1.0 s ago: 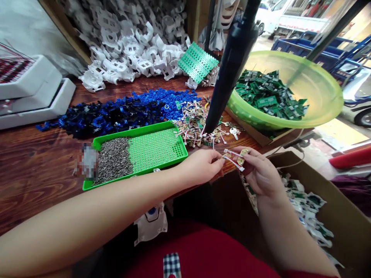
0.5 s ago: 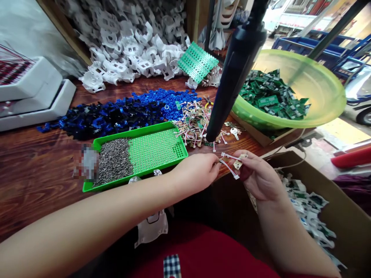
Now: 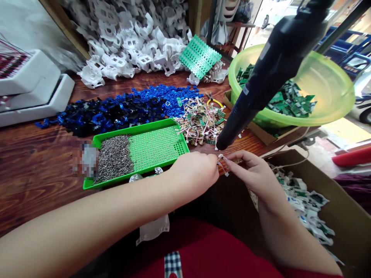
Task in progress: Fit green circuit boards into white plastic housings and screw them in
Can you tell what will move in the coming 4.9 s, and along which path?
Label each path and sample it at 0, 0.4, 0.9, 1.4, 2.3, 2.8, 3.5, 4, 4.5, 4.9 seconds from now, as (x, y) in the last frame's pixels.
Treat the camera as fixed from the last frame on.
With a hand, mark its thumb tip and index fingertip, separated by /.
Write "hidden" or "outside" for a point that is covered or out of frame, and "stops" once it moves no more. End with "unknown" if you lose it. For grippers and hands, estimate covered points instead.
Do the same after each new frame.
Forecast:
small green circuit board with wire: (228, 158) (229, 162) (233, 169) (251, 151) (222, 160) (175, 184) (142, 192) (135, 191) (131, 191) (135, 196)
small green circuit board with wire: (222, 168) (222, 169) (222, 164) (228, 150) (224, 149) stops
left hand: (216, 165)/(210, 168) (220, 173)/(211, 180) (221, 172)/(218, 188) (224, 153)/(220, 160) (227, 167)/(220, 166) (166, 199)/(171, 192) (129, 204)/(135, 183) (129, 199)/(135, 193) (120, 201)/(132, 193) (101, 208)/(130, 192)
right hand: (227, 164)/(227, 162) (231, 168)/(229, 166) (230, 171)/(230, 165) (256, 146)/(258, 145) (230, 162)/(231, 155) (181, 190)/(176, 175) (165, 195)/(145, 192) (154, 193)/(138, 189) (146, 195)/(128, 188) (138, 202)/(135, 193)

